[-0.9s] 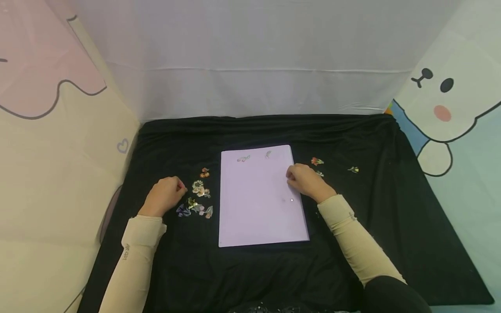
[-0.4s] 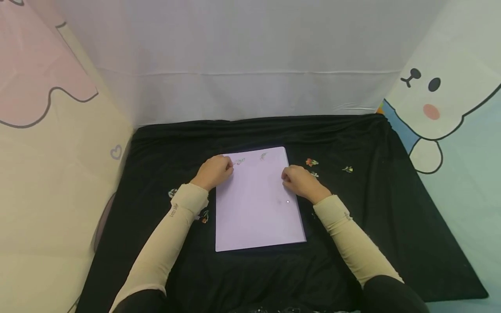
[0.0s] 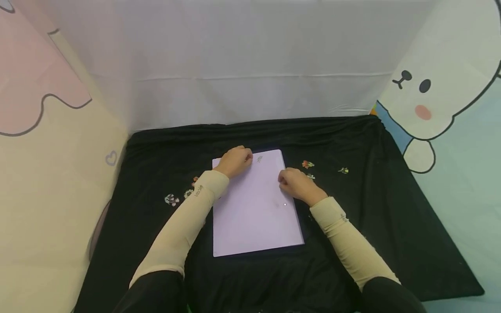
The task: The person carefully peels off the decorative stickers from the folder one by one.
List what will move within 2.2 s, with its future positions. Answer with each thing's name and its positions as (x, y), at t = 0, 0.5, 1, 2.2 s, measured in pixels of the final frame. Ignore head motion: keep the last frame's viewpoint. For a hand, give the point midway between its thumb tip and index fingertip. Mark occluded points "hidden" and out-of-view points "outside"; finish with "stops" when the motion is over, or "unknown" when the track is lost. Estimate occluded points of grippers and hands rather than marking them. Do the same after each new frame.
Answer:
left hand: (250, 159) (260, 157) stops

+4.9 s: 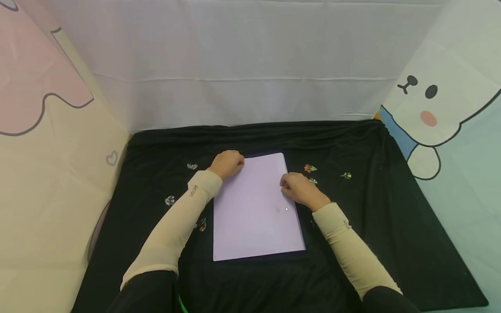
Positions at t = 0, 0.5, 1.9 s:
left hand: (241, 164) (241, 165) (205, 162)

